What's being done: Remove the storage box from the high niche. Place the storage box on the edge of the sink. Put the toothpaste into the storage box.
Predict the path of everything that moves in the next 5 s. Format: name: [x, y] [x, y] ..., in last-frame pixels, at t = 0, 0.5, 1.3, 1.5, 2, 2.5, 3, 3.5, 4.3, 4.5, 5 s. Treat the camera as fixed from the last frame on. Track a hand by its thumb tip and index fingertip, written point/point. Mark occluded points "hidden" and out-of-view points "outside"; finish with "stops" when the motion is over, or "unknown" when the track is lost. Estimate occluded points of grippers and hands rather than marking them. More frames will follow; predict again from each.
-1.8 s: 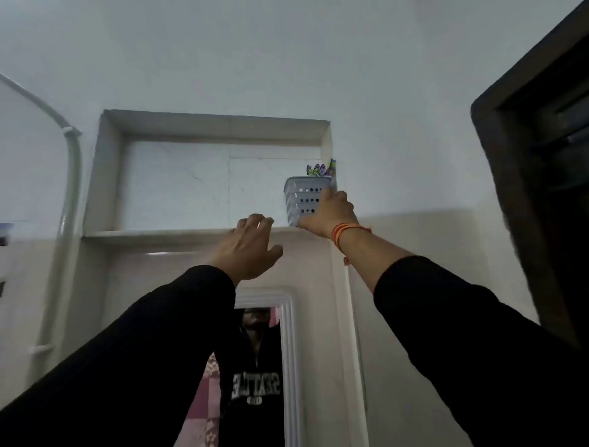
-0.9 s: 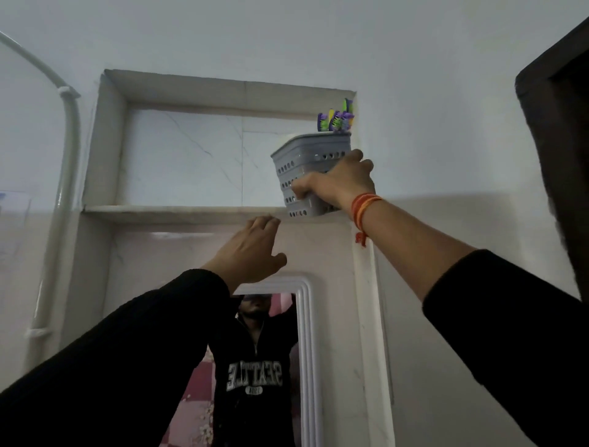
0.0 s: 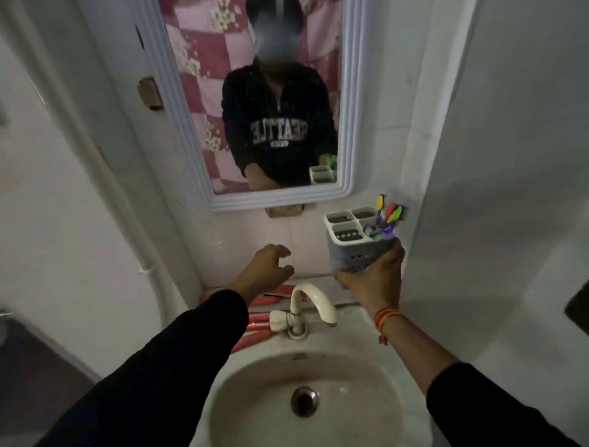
gray perforated storage box with toothbrushes: [357, 241] [339, 277] [342, 285] [342, 285] [341, 283] [340, 280] [339, 277] [339, 277] stops
red toothpaste tube with white cap: [283, 291] [300, 288] [318, 225] [344, 235] [351, 254] [349, 258] [347, 261] [347, 260] [349, 259] [348, 260] [342, 259]
small red toothpaste tube: [264, 300] [264, 300] [264, 300] hidden hidden hidden [269, 303] [307, 264] [341, 253] [342, 256] hidden
left hand: [291, 269]/[288, 255] [298, 288]/[297, 284] [330, 224]/[310, 207] [345, 228]/[337, 223] [346, 244]/[349, 246] [336, 252]/[339, 253] [268, 298]/[267, 294] [314, 260]/[304, 252] [343, 245]/[348, 236] [343, 245]/[347, 238] [257, 292]/[258, 283]
right hand: [330, 273]/[384, 237] [319, 304]/[357, 278] [323, 309]/[363, 289] [323, 312]/[359, 288] [328, 301]/[346, 281] [326, 304]/[345, 284] [330, 311]/[338, 290] [331, 307]/[339, 284] [333, 306]/[342, 281] [332, 305]/[342, 281] [333, 309]/[336, 287]

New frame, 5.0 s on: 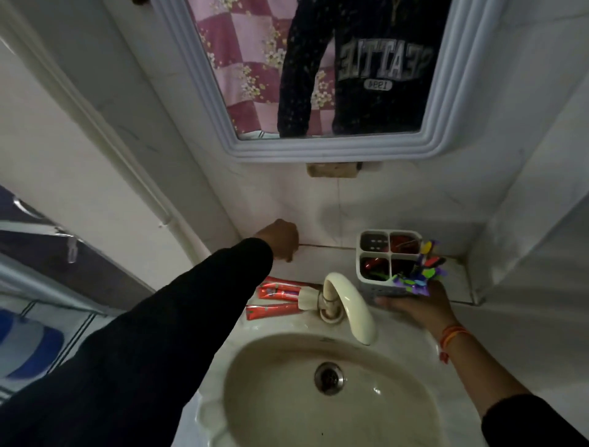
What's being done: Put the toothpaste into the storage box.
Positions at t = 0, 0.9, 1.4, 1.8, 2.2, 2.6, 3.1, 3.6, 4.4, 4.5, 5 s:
gray perforated storage box with toothbrushes: [389, 263] [384, 269] [379, 273] [379, 273] [382, 272] [386, 276] stops
red toothpaste tube with white cap: [405, 244] [400, 253] [397, 256] [396, 256] [397, 256] [401, 260] stops
large red toothpaste tube: hidden [300, 247] [356, 257] [363, 248] [361, 247] [363, 251] [367, 253] [372, 250] stops
small red toothpaste tube: [282, 284] [282, 284] [282, 284] [282, 284] [282, 284] [280, 290] [314, 235] [361, 262] [362, 259] [362, 259] [369, 261]
small red toothpaste tube: [278, 294] [278, 294] [278, 294] [278, 294] [278, 294] [278, 294] [278, 294] [278, 294] [287, 303] [287, 300] [342, 238]
left hand: [289, 262]/[293, 250] [295, 260]/[293, 241] [369, 225]/[369, 219] [313, 247]/[320, 244] [277, 283]/[282, 276] [271, 284]/[274, 277] [320, 218]/[322, 214] [366, 238]/[362, 232] [299, 317]/[279, 303] [285, 300]/[283, 286] [339, 228]/[344, 219]
right hand: [377, 306]/[388, 276] [375, 315]/[383, 286] [374, 315]/[382, 285] [374, 316]/[380, 292] [374, 318]/[382, 289] [376, 322]/[384, 294] [376, 322]/[384, 297] [373, 322]/[382, 296] [380, 321]/[388, 297] stops

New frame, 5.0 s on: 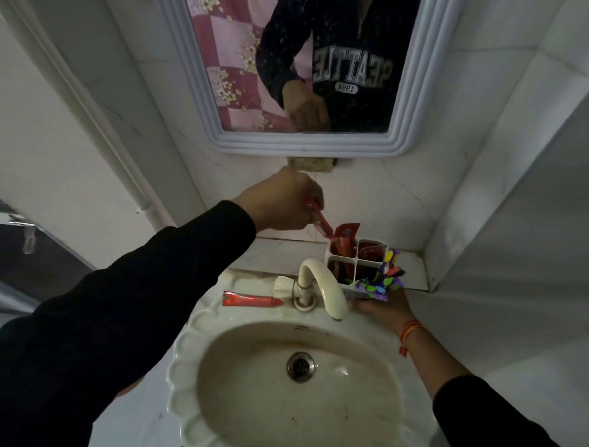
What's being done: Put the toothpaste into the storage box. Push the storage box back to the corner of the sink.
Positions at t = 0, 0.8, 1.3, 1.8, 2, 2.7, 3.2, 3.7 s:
gray perforated storage box with toothbrushes: [356, 265] [356, 267] [357, 267] [357, 265] [355, 265] [355, 268] [394, 251] [404, 260]
red toothpaste tube with white cap: [371, 251] [370, 251] [371, 251] [370, 250] [370, 249] [371, 249] [409, 227] [420, 233]
large red toothpaste tube: [346, 236] [346, 238] [344, 238] [344, 237] [343, 236] [344, 236] [382, 216] [392, 220]
small red toothpaste tube: [319, 219] [339, 268] [341, 272] [342, 271] [342, 271] hidden hidden hidden
small red toothpaste tube: [250, 300] [250, 300] [258, 299] [266, 253] [323, 224] [342, 267] [391, 246] [396, 255]
left hand: [317, 215]/[320, 207] [332, 246]/[334, 244] [251, 297]/[244, 294] [269, 246]/[268, 242] [316, 211]/[317, 203] [317, 254]/[312, 258] [361, 255]/[368, 255] [374, 251]/[370, 259]
right hand: [348, 307]/[354, 285] [347, 305]/[354, 282] [348, 305]/[357, 284] [347, 305]/[354, 284] [346, 306]/[354, 283] [348, 304]/[364, 269] [394, 279]/[405, 261] [407, 287]/[415, 280]

